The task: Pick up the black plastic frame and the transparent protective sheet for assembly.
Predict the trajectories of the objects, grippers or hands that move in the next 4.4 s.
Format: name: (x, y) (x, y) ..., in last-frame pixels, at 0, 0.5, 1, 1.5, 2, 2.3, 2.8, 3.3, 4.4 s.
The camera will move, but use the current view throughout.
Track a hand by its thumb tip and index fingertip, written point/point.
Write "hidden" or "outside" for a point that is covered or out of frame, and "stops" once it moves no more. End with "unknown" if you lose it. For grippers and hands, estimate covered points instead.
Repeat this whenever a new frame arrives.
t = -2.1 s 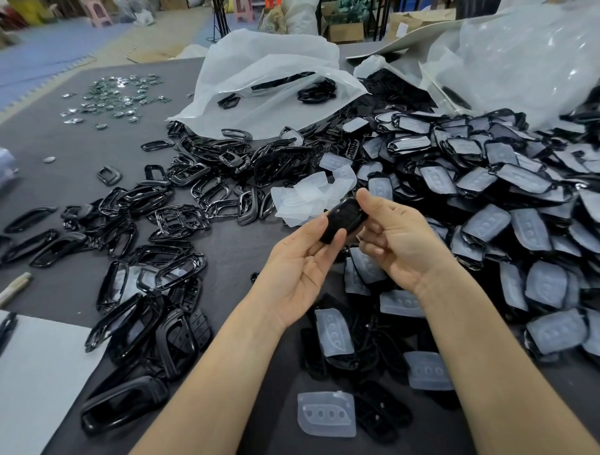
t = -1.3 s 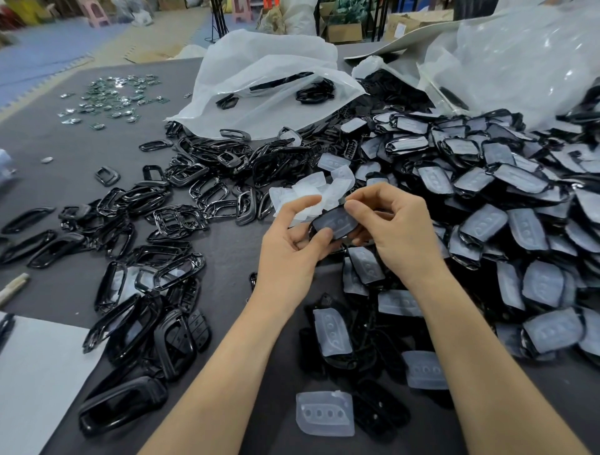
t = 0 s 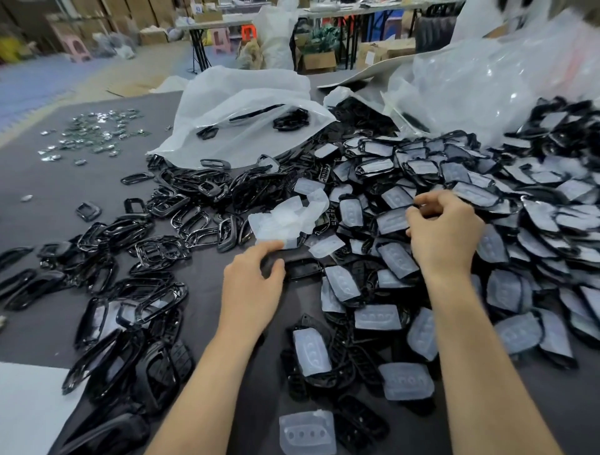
glossy black key fob shell: (304, 269) (299, 270) (292, 273) (299, 276) stops
black plastic frame: (227, 234) (227, 234) (227, 234) (222, 244) (247, 243) (289, 315) (259, 266) (292, 264) (278, 249)
transparent protective sheet: (326, 247) (326, 247) (324, 248) (323, 249) (339, 217) (338, 220) (334, 228) (343, 246) (340, 247)
black button insert: hidden hidden hidden hidden hidden (314, 323) (306, 251) (332, 228) (315, 223)
left hand: (279, 257)/(284, 239) (297, 268)/(307, 255) (243, 246)/(243, 227) (227, 255)/(228, 238) (248, 240)/(267, 225) (327, 340)/(325, 314) (301, 263)/(291, 267) (289, 254)/(291, 243) (279, 231)/(284, 227)
right hand: (415, 206)/(413, 199) (371, 209)/(364, 206) (297, 252)/(300, 257) (324, 247)/(320, 237) (352, 215)/(341, 215) (353, 217)/(335, 216) (350, 228)/(330, 233) (326, 216)/(329, 229) (319, 221)/(326, 225)

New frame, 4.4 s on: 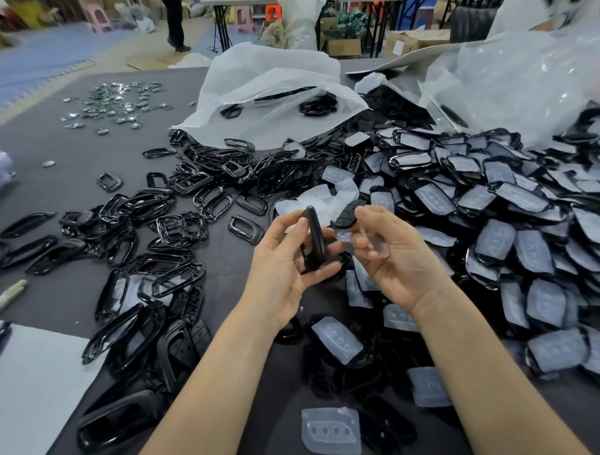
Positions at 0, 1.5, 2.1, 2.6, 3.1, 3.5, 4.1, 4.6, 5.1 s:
black plastic frame: (313, 238) (316, 215) (325, 221) (333, 231) (333, 231) (337, 230) (345, 236) (323, 243) (314, 245)
transparent protective sheet: (374, 242) (366, 248) (369, 244) (362, 258) (365, 258) (370, 257) (366, 244) (378, 221) (363, 229)
black button insert: (349, 215) (343, 225) (350, 221) (335, 230) (334, 230) (337, 229) (329, 236) (324, 242) (315, 244)
left hand: (308, 219)/(314, 216) (308, 240)/(305, 199) (305, 239)/(318, 212) (313, 245)/(330, 218) (323, 236)/(330, 220) (334, 239)/(337, 232) (322, 226)/(342, 234) (324, 245)/(326, 234) (313, 246)/(325, 225)
right hand: (354, 213)/(360, 218) (355, 220)/(348, 212) (363, 216)/(355, 209) (342, 221)/(339, 219) (340, 224)/(342, 224) (343, 221)/(346, 219) (368, 197)/(355, 214) (372, 224)/(373, 200) (353, 218)/(355, 209)

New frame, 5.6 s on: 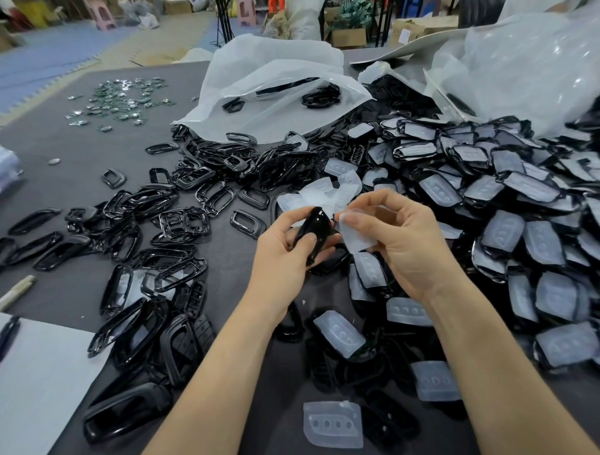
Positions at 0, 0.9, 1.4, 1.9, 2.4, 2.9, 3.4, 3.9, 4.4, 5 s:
black plastic frame: (311, 235) (319, 232) (326, 234) (333, 241) (334, 242) (334, 243) (333, 245) (329, 230) (327, 229) (320, 244)
transparent protective sheet: (356, 232) (331, 240) (336, 240) (338, 244) (341, 246) (338, 241) (339, 244) (331, 235) (333, 233) (328, 220)
left hand: (312, 237)/(322, 214) (331, 230)/(338, 208) (341, 235)/(345, 214) (343, 240)/(353, 222) (343, 241)/(356, 221) (336, 237)/(351, 216) (324, 239)/(352, 221) (321, 228)/(333, 201) (328, 231)/(334, 205) (314, 225)/(330, 221)
right hand: (345, 217)/(352, 208) (333, 225)/(337, 223) (338, 226)/(356, 222) (343, 238)/(351, 229) (342, 236)/(347, 241) (342, 229)/(346, 236) (343, 233)/(356, 247) (334, 223)/(337, 198) (334, 221)/(340, 208) (346, 213)/(336, 208)

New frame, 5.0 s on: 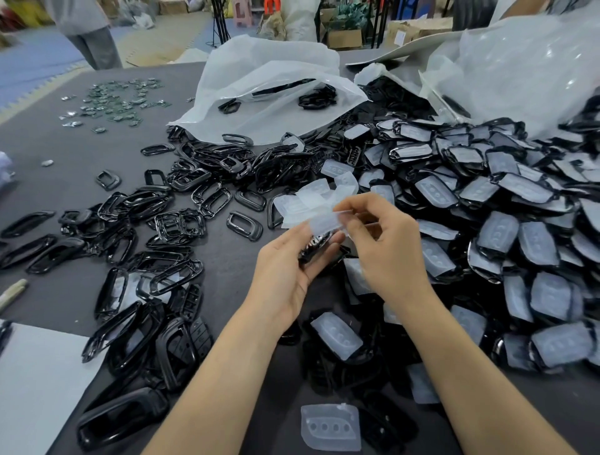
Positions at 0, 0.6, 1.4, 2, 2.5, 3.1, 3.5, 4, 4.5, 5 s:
black plastic frame: (317, 246) (307, 227) (316, 233) (319, 237) (321, 236) (332, 229) (338, 238) (338, 238) (345, 240) (346, 239)
transparent protective sheet: (325, 222) (328, 239) (332, 238) (334, 239) (339, 240) (333, 230) (340, 238) (340, 238) (346, 240) (347, 239)
left hand: (311, 227)/(328, 223) (317, 227)/(323, 208) (322, 233)/(334, 210) (330, 235)/(340, 212) (335, 232)/(340, 208) (346, 234)/(350, 214) (333, 224)/(351, 210) (331, 233)/(348, 211) (342, 243)/(353, 207) (331, 231)/(352, 216)
right hand: (343, 215)/(333, 210) (337, 222)/(336, 220) (333, 223)/(336, 219) (331, 222)/(335, 223) (331, 224)/(345, 227) (341, 223)/(340, 223) (345, 223)/(341, 223) (343, 222)/(339, 227) (346, 217)/(348, 232) (350, 214)/(347, 228)

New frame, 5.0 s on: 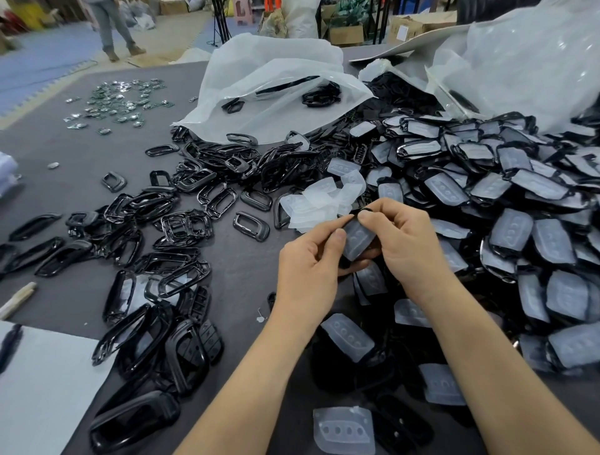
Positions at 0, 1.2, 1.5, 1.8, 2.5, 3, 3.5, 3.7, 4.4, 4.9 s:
black plastic frame: (355, 238) (355, 231) (363, 237) (351, 244) (343, 225) (345, 224) (346, 222) (345, 222) (344, 240) (337, 242)
transparent protective sheet: (356, 238) (355, 231) (363, 238) hidden hidden hidden hidden hidden (351, 232) (337, 241)
left hand: (340, 231)/(362, 216) (353, 233)/(359, 217) (373, 251)/(377, 217) (362, 245)/(371, 225) (328, 220)/(350, 219) (327, 219)/(350, 215) (326, 219)/(350, 217) (325, 220)/(346, 218) (332, 219)/(350, 231) (331, 242)/(337, 200)
right hand: (359, 213)/(357, 227) (362, 203)/(358, 219) (368, 217)/(367, 213) (367, 217)/(362, 224) (359, 212)/(348, 215) (367, 207)/(356, 215) (368, 203)/(348, 217) (368, 204)/(346, 217) (362, 204)/(361, 220) (352, 228)/(355, 226)

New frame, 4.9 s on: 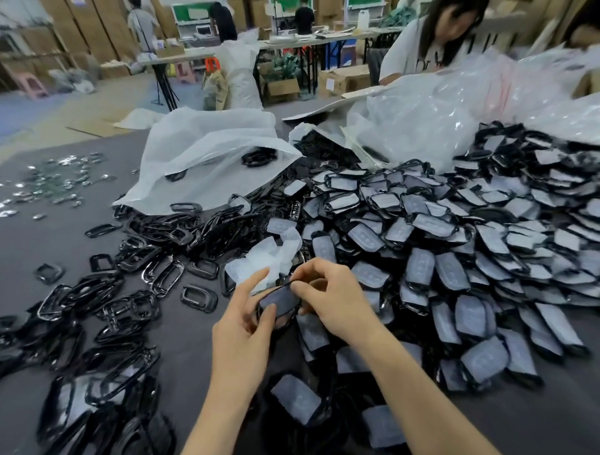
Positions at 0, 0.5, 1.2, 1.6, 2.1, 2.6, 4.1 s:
glossy black key fob shell: hidden hidden (279, 314) (284, 290) (264, 336) (264, 336) hidden
black plastic frame: (278, 302) (308, 260) hidden hidden hidden hidden hidden
transparent protective sheet: (278, 301) (309, 259) hidden hidden hidden hidden hidden
black plastic frame: (199, 298) (199, 298) (199, 298) (199, 298) (202, 298) (183, 325) (280, 291)
black button insert: hidden hidden hidden hidden (293, 330) (300, 317) (307, 266)
left hand: (274, 302)/(269, 267) (267, 309)/(269, 282) (293, 321)/(267, 301) (276, 302)/(275, 321) (211, 307)/(205, 296) (210, 313)/(200, 326) (276, 281)/(279, 255)
right hand: (292, 284)/(292, 284) (327, 247)/(333, 247) (448, 192)/(446, 188) (275, 295)/(280, 285) (270, 352)/(266, 315) (286, 323)/(287, 329) (306, 267)/(305, 254)

